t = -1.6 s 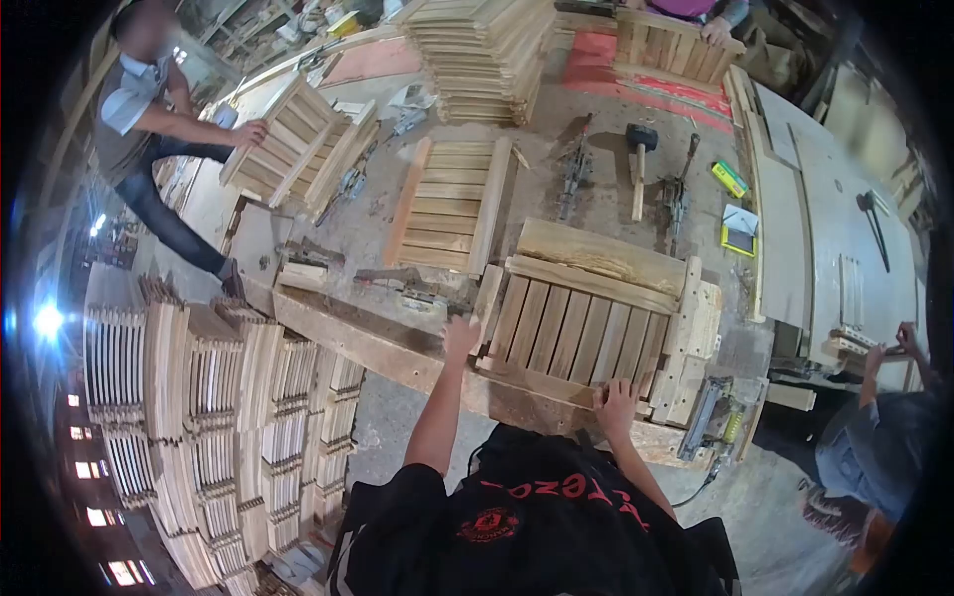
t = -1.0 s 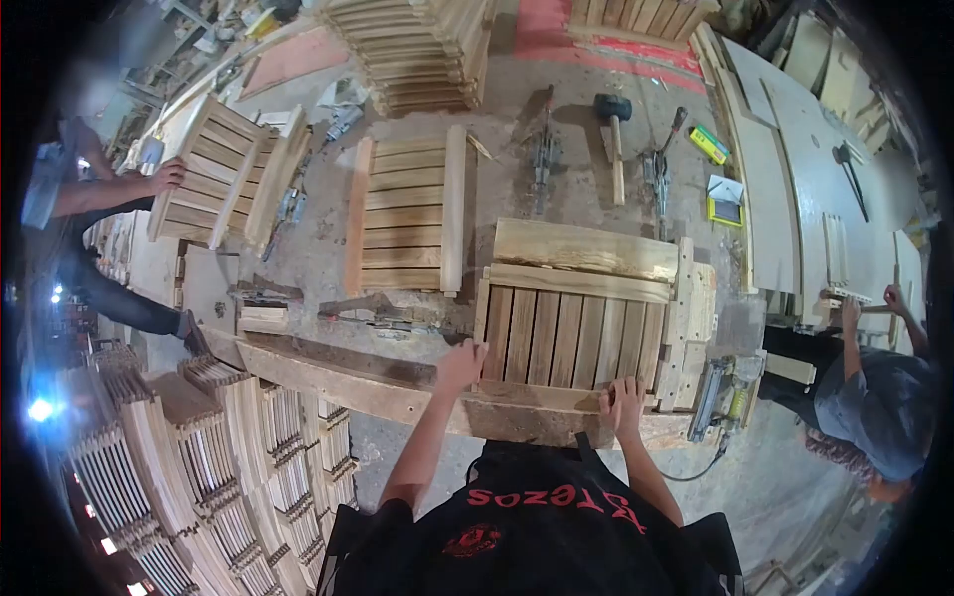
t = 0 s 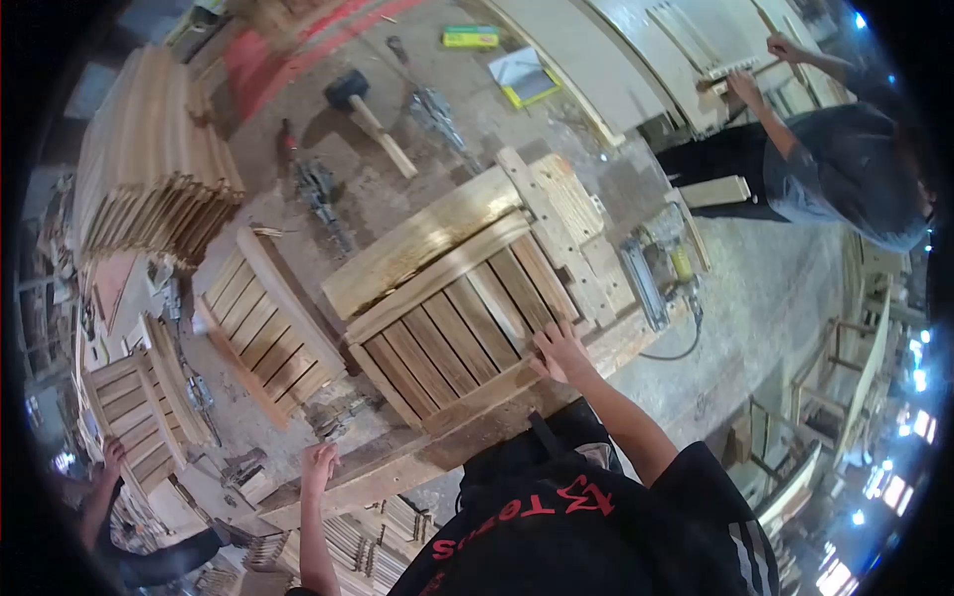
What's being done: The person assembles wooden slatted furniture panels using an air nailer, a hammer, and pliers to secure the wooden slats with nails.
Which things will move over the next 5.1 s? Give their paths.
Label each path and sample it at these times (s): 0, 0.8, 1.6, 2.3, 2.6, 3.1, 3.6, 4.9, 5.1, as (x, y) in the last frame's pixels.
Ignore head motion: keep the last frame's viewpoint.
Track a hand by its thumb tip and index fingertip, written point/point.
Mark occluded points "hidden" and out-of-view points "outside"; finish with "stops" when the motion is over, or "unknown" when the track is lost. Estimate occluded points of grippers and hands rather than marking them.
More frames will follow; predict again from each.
air nailer with hose: (659, 271) (659, 271) (659, 271) (659, 271) (659, 271) (659, 271) (659, 271) (653, 266) (602, 274)
toggle clamp with red-banded handle: (316, 191) (316, 191) (314, 181) (319, 170) (318, 174) (314, 180) (311, 184) (326, 203) (326, 203)
toggle clamp with reddish handle: (340, 417) (338, 395) (338, 395) hidden hidden hidden hidden (339, 402) (343, 409)
left hand: (334, 444)/(336, 461) (264, 239)/(265, 250) (268, 171)/(279, 182) (280, 173)/(296, 188) (287, 181)/(298, 195) (277, 183)/(278, 182) (267, 115)/(263, 136) (331, 408)/(331, 414) (340, 412)/(342, 416)
right hand: (534, 360)/(540, 341) (416, 105)/(423, 95) (400, 85)/(413, 98) (434, 127)/(446, 133) (428, 117)/(447, 132) (418, 134)/(437, 142) (347, 250)/(367, 238) (663, 263)/(667, 251) (601, 253)/(602, 253)

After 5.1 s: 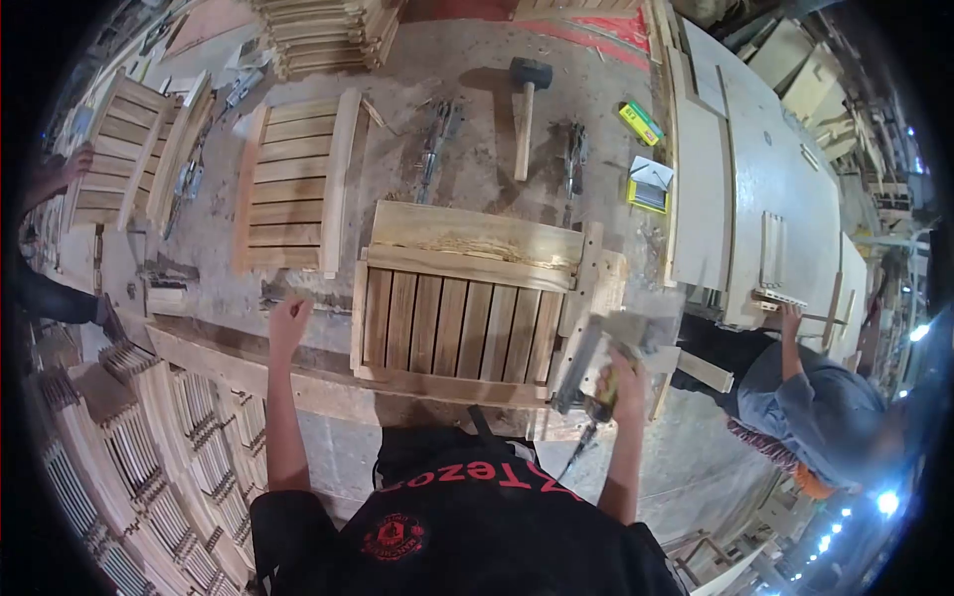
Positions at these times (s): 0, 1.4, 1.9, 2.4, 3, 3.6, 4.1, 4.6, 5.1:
air nailer with hose: (599, 367) (464, 292) (411, 287) (399, 359) (409, 409) (423, 411) (500, 421) (539, 424) (595, 410)
toggle clamp with reddish handle: (306, 304) (285, 305) (273, 305) (270, 304) (272, 308) (287, 306) (290, 304) (298, 302) (304, 291)
left hand: (308, 306)/(304, 310) (297, 293)/(297, 300) (294, 294)/(295, 299) (306, 301)/(305, 306) (301, 298)/(301, 302) (304, 296)/(303, 303) (304, 294)/(302, 302) (301, 290)/(301, 301) (296, 291)/(296, 300)
right hand: (612, 352)/(611, 352) (453, 294)/(464, 298) (398, 291)/(408, 298) (393, 384)/(400, 370) (411, 428)/(416, 394) (430, 434)/(440, 400) (509, 443)/(515, 409) (548, 447)/(555, 414) (585, 416)/(590, 412)

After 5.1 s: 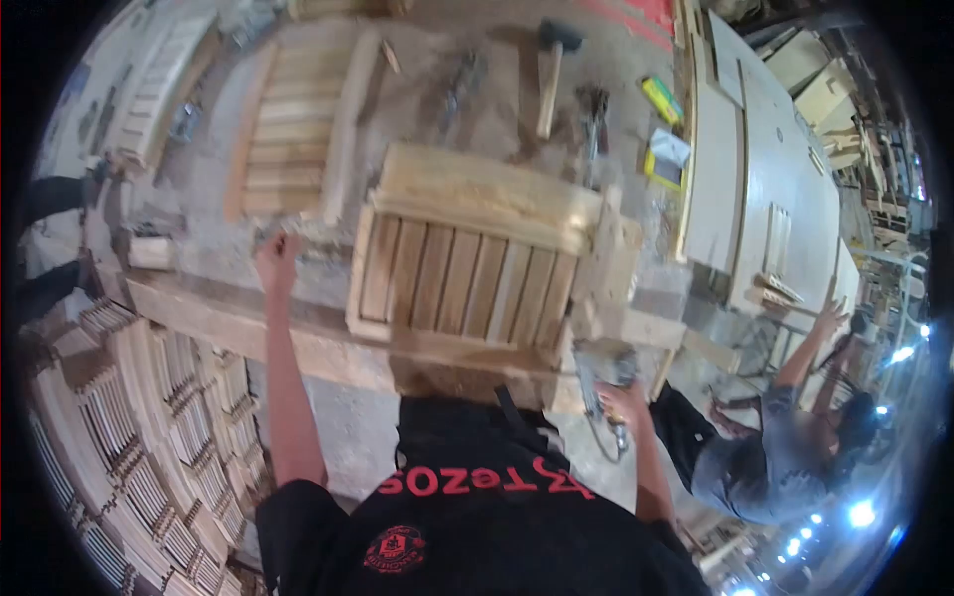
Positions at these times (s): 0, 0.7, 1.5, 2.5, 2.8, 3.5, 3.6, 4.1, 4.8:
slatted wooden panel with pale rails: (465, 280) (465, 280) (465, 280) (465, 280) (474, 272) (395, 246) (322, 251) (161, 281) (188, 305)
air nailer with hose: (607, 380) (622, 344) (622, 344) (622, 344) (622, 344) hidden hidden hidden hidden
toggle clamp with reddish handle: (298, 241) (262, 245) (262, 245) (262, 245) (262, 245) (262, 245) (262, 245) hidden hidden
short wooden spacer strip: (359, 265) (359, 265) hidden (342, 255) (340, 269) hidden hidden hidden hidden
left hand: (292, 236)/(290, 247) (414, 109)/(414, 125) unknown
right hand: (597, 386)/(602, 381) (609, 144)/(592, 149) outside (561, 305)/(579, 287) (543, 350)/(553, 337) (528, 300)/(523, 296) (459, 296)/(460, 290) (229, 241)/(242, 250) (197, 296)/(200, 245)

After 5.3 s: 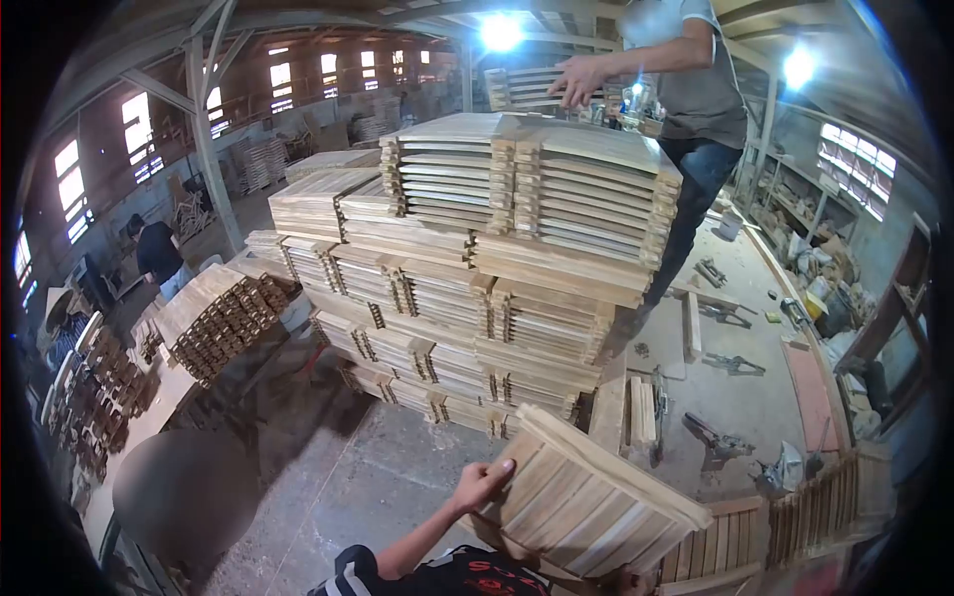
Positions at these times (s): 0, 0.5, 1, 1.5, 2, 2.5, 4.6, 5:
slatted wooden panel with pale rails: (584, 507) (519, 484) (399, 423) (349, 350) (319, 353) (294, 252) hidden hidden
left hand: (509, 463)/(501, 487) (430, 434)/(427, 460) (329, 381)/(329, 404) (266, 352)/(287, 353) (251, 349)/(272, 347) (195, 321)/(201, 323) (308, 176)/(311, 175) (342, 302)/(340, 300)
right hand: (628, 568)/(620, 574) (571, 548)/(574, 544) (454, 480)/(458, 480) (355, 344)/(373, 344) (283, 309)/(302, 315) (292, 242)/(298, 248) (458, 573)/(466, 578) outside

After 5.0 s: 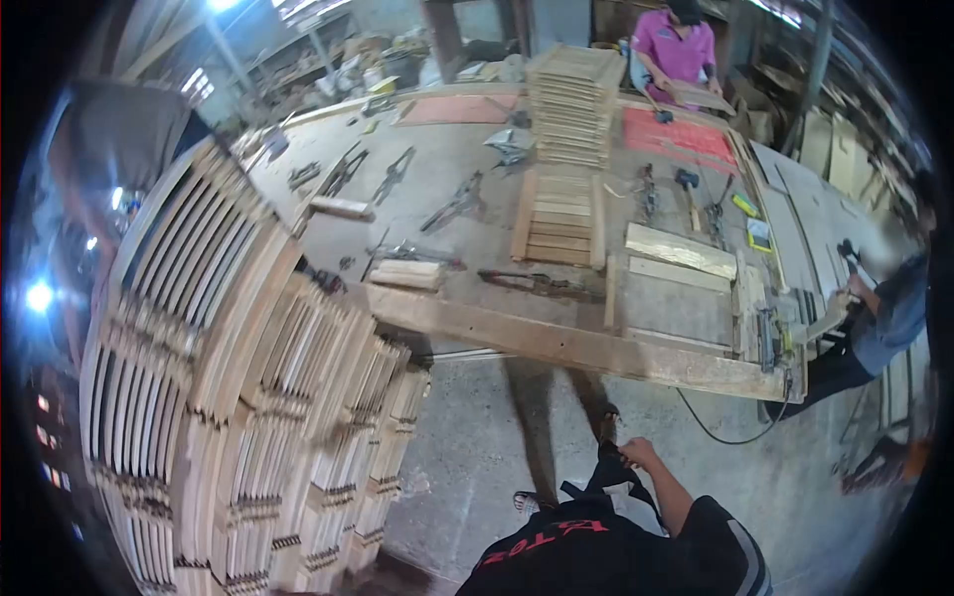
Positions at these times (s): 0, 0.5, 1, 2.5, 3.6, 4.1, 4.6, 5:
slatted wooden panel with one reddish rail: (559, 219) (559, 219) (565, 209) (689, 290) (660, 285) (660, 285) (660, 285) (677, 302)
toggle clamp with reddish handle: (544, 283) (544, 283) (544, 283) (544, 283) (544, 307) (543, 302) (556, 254) (573, 262)
small wood scrap: hidden hidden (616, 183) (616, 183) (586, 206) (525, 147) hidden hidden
left hand: (276, 585)/(274, 587) (600, 278)/(588, 272) (599, 250)/(588, 227) (637, 288)/(623, 295) (479, 283)/(463, 291) (468, 274)/(476, 276) (511, 232)/(516, 239) (596, 269)/(586, 275)
right hand: (618, 450)/(621, 457) (673, 326)/(673, 326) (683, 278)/(680, 285) (695, 335)/(694, 329) (590, 211)/(591, 207) (523, 144)/(523, 149) (613, 273)/(611, 270) (714, 276)/(714, 276)

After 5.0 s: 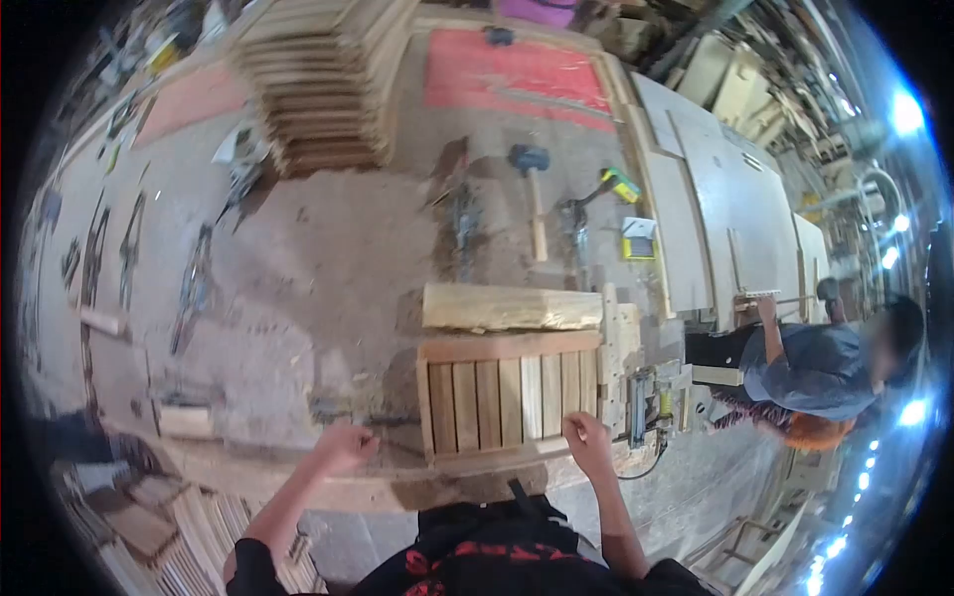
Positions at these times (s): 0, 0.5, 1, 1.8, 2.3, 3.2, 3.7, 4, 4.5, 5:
air nailer with hose: (651, 402) (651, 402) (651, 402) (651, 402) (648, 399) (620, 374) (589, 379) (586, 377) (522, 377) (471, 382)
toggle clamp with red-banded handle: (462, 221) (462, 221) (483, 205) (469, 222) (464, 231) stops
toggle clamp with reddish handle: (346, 414) hidden hidden hidden (404, 403) (397, 416) (386, 423) (376, 426) (344, 436) (304, 449)
left hand: (379, 446)/(368, 452) (455, 232)/(447, 237) (486, 111)/(484, 137) (481, 229)/(483, 238) (381, 409)/(373, 416) (371, 401)/(372, 404) (368, 402)/(370, 405) (366, 401)/(368, 402) (362, 402)/(364, 403) (360, 402)/(359, 401)
right hand: (565, 423)/(566, 418) (630, 174)/(635, 169) (600, 197)/(602, 212) (644, 298)/(647, 295) (659, 402)/(662, 396) (613, 374)/(616, 381) (581, 381)/(581, 385) (576, 379)/(582, 388) (519, 386)/(522, 386) (461, 390)/(471, 389)

